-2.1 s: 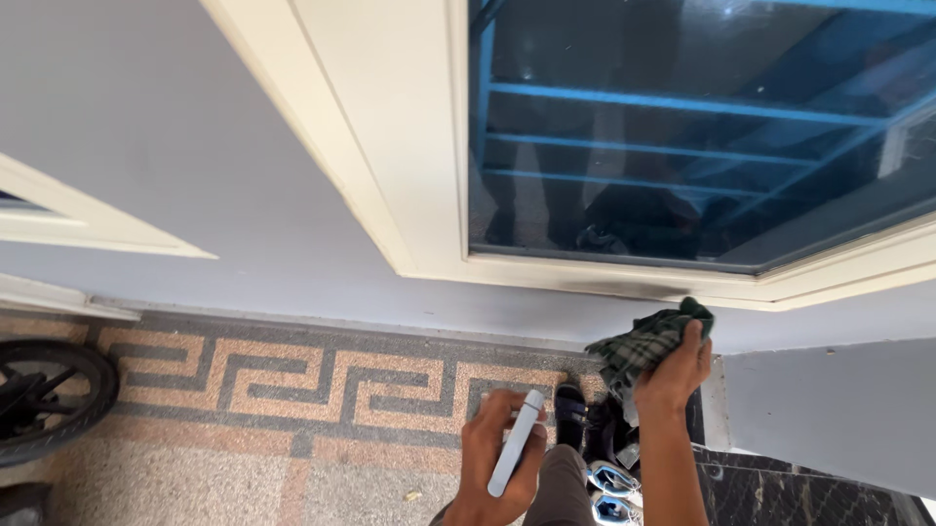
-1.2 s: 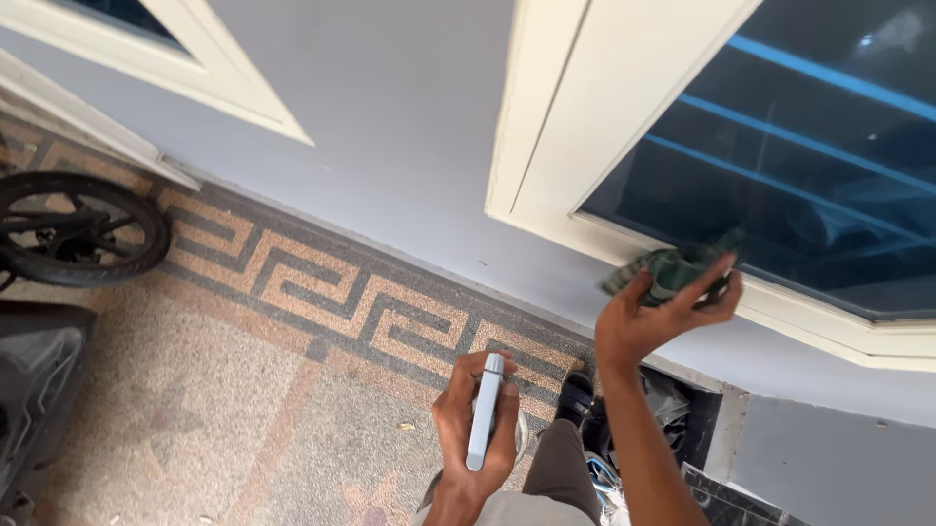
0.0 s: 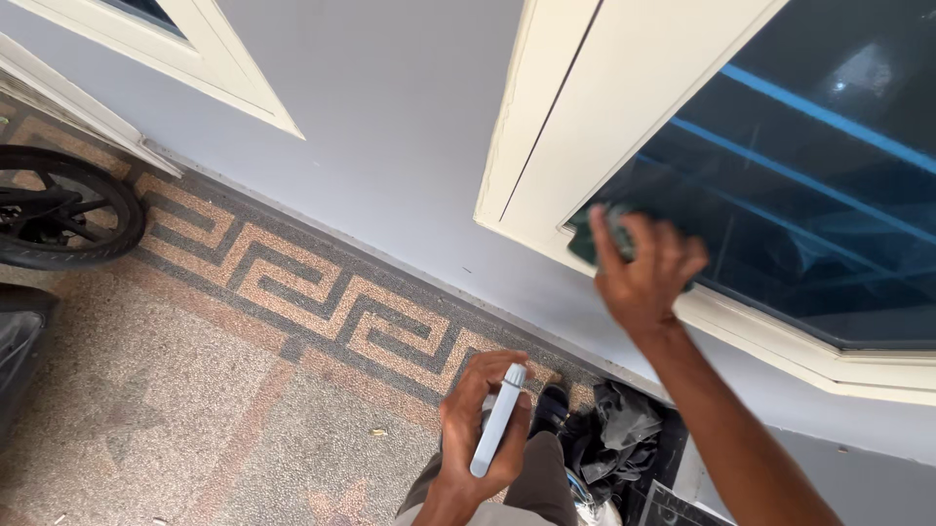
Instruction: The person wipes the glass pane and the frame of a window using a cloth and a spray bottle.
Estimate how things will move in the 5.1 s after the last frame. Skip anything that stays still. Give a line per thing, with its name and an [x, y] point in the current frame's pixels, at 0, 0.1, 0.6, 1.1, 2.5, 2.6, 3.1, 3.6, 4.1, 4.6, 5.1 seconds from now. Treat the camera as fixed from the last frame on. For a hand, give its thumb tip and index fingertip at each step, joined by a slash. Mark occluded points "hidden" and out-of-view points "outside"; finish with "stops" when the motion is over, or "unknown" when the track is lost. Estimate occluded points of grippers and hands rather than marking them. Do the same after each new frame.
green plaid cloth: [614, 237] [639, 210] [625, 255] [597, 258] [715, 115] [658, 154] [602, 267] [723, 318] [543, 246] [555, 203] [602, 130]
clear spray bottle with grey trigger head: [497, 422] [503, 411] [528, 375] [522, 364] [518, 355] [517, 355] [508, 354] [508, 359] [502, 362] [490, 358] [483, 360]
left hand: [520, 391]/[522, 368] [525, 384]/[526, 362] [548, 353]/[549, 326] [541, 343]/[542, 316] [539, 329]/[537, 303] [538, 331]/[537, 302] [532, 330]/[532, 306] [529, 332]/[530, 308] [523, 335]/[525, 309] [508, 330]/[507, 305] [502, 330]/[501, 309]
right hand: [618, 227]/[601, 208] [643, 211]/[624, 188] [627, 249]/[604, 222] [590, 277]/[576, 235] [655, 142]/[654, 114] [626, 171]/[615, 153] [605, 287]/[604, 265] [696, 321]/[726, 308] [555, 260]/[552, 238] [533, 222]/[517, 192] [560, 156]/[551, 135]

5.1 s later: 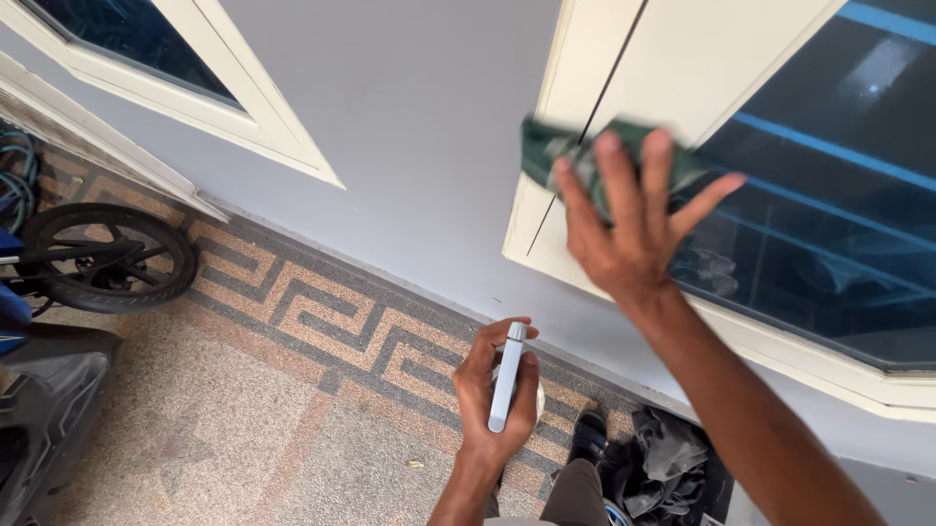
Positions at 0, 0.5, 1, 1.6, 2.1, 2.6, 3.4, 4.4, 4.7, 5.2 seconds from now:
green plaid cloth: [607, 165] [546, 260] [621, 106] [544, 242] outside [549, 207] [602, 70] [594, 221] [569, 255] [748, 16]
clear spray bottle with grey trigger head: [510, 383] [506, 379] [512, 381] [506, 381] [503, 382] [505, 380] [509, 380] [522, 383] [528, 383] [534, 387]
left hand: [526, 353]/[524, 333] [525, 350]/[521, 326] [530, 354]/[526, 328] [523, 352]/[521, 330] [521, 354]/[516, 329] [522, 353]/[519, 331] [527, 354]/[524, 332] [541, 358]/[540, 332] [548, 360]/[549, 336] [554, 362]/[556, 337]
right hand: [570, 190]/[560, 173] [537, 279]/[517, 259] [577, 141]/[558, 117] [539, 260]/[514, 238] [629, 69]/outside [544, 222]/[519, 202] [574, 126]/[555, 70] [571, 229]/[562, 211] [574, 261]/[551, 241] [708, 90]/outside

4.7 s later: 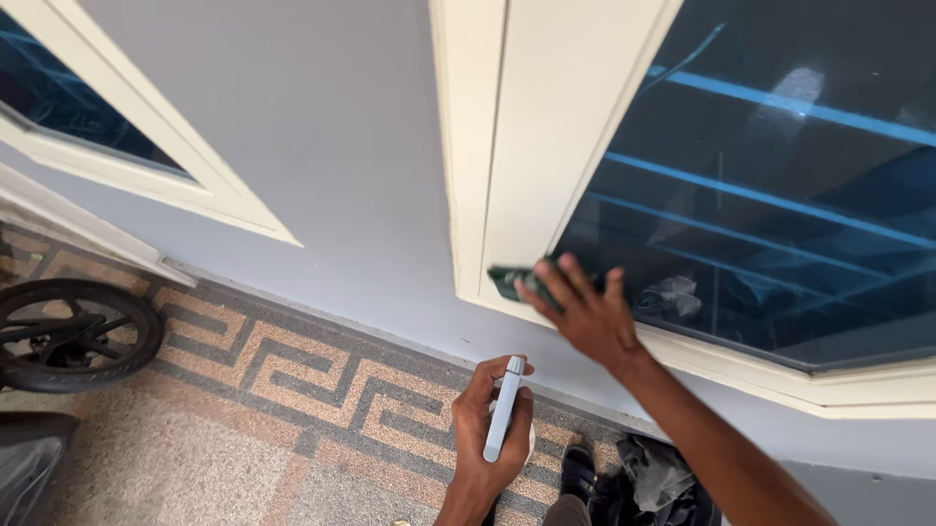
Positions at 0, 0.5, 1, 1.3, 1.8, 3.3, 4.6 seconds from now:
green plaid cloth: [538, 286] [652, 75] [566, 302] [598, 241] [598, 269] [695, 200] [858, 187]
clear spray bottle with grey trigger head: [507, 415] [512, 419] [521, 421] [523, 419] [514, 415] [541, 425] [550, 429]
left hand: [524, 391]/[524, 367] [531, 392]/[530, 367] [538, 400]/[539, 370] [541, 397]/[543, 370] [532, 393]/[533, 366] [562, 404]/[564, 377] [572, 410]/[578, 383]
right hand: [545, 292]/[519, 275] [630, 136]/[694, 44] [563, 310]/[549, 288] [605, 239]/[597, 216] [578, 273]/[571, 253] [684, 215]/[671, 206] [770, 209]/[765, 197]

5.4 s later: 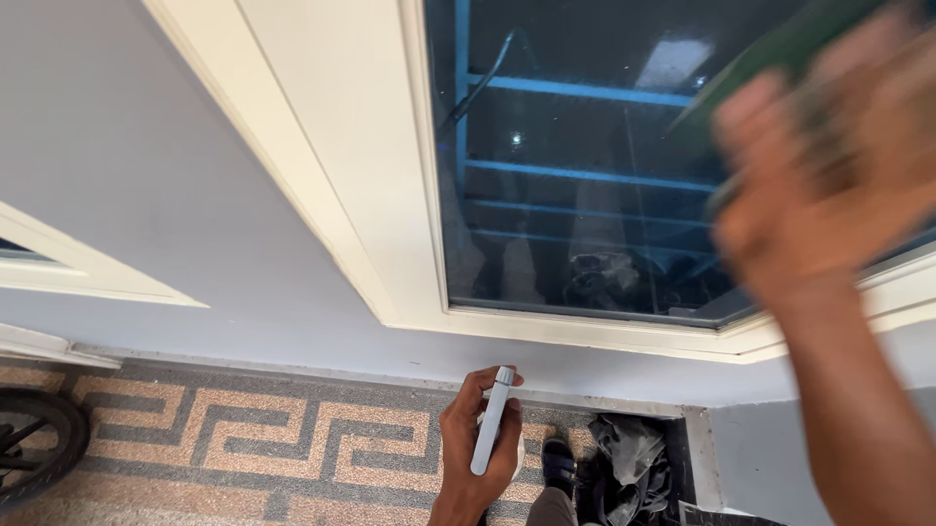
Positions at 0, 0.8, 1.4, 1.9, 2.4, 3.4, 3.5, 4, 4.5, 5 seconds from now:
green plaid cloth: [797, 95] [593, 277] [615, 270] [744, 195] [609, 317] [571, 311] [573, 316] [506, 296] [479, 276] [546, 261]
clear spray bottle with grey trigger head: [494, 425] [523, 438] [514, 436] [520, 433] [528, 424] [553, 408] [549, 406] [571, 424] [582, 419] [578, 392]
left hand: [513, 404]/[514, 376] [542, 410]/[542, 379] [534, 411]/[535, 387] [541, 409]/[542, 381] [549, 402]/[550, 376] [611, 369]/[598, 333] [609, 381]/[596, 338] [518, 366]/[524, 313] [472, 324]/[505, 299] [551, 308]/[564, 287]
right hand: [858, 131]/[828, 94] [584, 285]/[541, 283] [592, 298]/[595, 260] [709, 243]/[826, 178] [574, 324]/[604, 301] [534, 413]/[593, 350] [527, 403]/[588, 351] [565, 383]/[581, 363] [599, 375]/[594, 359] [595, 349]/[594, 337]

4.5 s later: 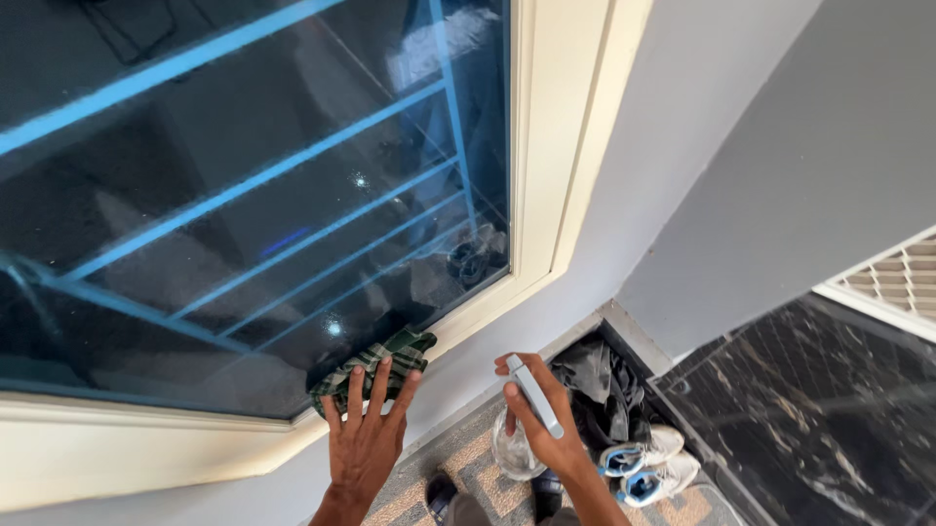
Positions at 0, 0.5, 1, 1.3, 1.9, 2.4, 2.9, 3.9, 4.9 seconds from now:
green plaid cloth: [371, 371] [403, 322] [374, 294] [377, 282] [417, 306] [357, 246] [388, 275] [405, 324] [399, 301]
clear spray bottle with grey trigger head: [526, 421] [502, 407] [515, 419] [519, 427] [508, 443] [507, 448] [506, 450] [503, 448] [516, 447]
left hand: [400, 412]/[407, 371] [438, 354]/[433, 330] [417, 322]/[418, 299] [412, 311]/[419, 292] [425, 332]/[447, 313] [388, 279]/[397, 255] [399, 311]/[426, 288] [409, 358]/[426, 341] [407, 332]/[424, 319]
right hand: [508, 377]/[501, 363] [485, 365]/[482, 351] [501, 375]/[497, 357] [498, 380]/[494, 363] [491, 398]/[486, 390] [490, 400]/[485, 392] [486, 406]/[484, 395] [486, 402]/[482, 392] [496, 400]/[492, 391]

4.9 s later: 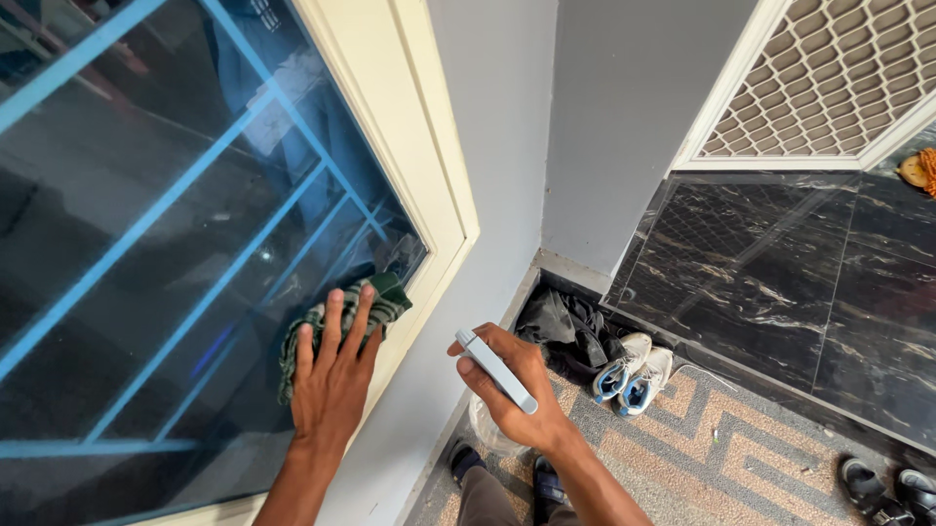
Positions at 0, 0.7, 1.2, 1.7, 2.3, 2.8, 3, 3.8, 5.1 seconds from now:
green plaid cloth: [342, 321] [216, 298] [302, 310] [358, 298] [383, 283] [187, 193] [298, 212] [272, 204] [418, 334]
clear spray bottle with grey trigger head: [497, 394] [501, 407] [544, 406] [495, 389] [495, 364] [510, 365] [512, 360] [515, 355] [531, 359]
left hand: [363, 347]/[374, 328] [274, 304]/[279, 297] [340, 319]/[344, 310] [384, 322]/[391, 299] [407, 308]/[409, 286] [278, 219]/[281, 195] [347, 235]/[349, 212] [324, 221]/[329, 205] [426, 356]/[431, 328]
right hand: [461, 361]/[457, 356] [467, 374]/[461, 370] [502, 378]/[493, 369] [463, 353]/[454, 347] [465, 327]/[457, 319] [481, 334]/[471, 323] [483, 327]/[473, 317] [491, 325]/[483, 319] [500, 327]/[492, 320]

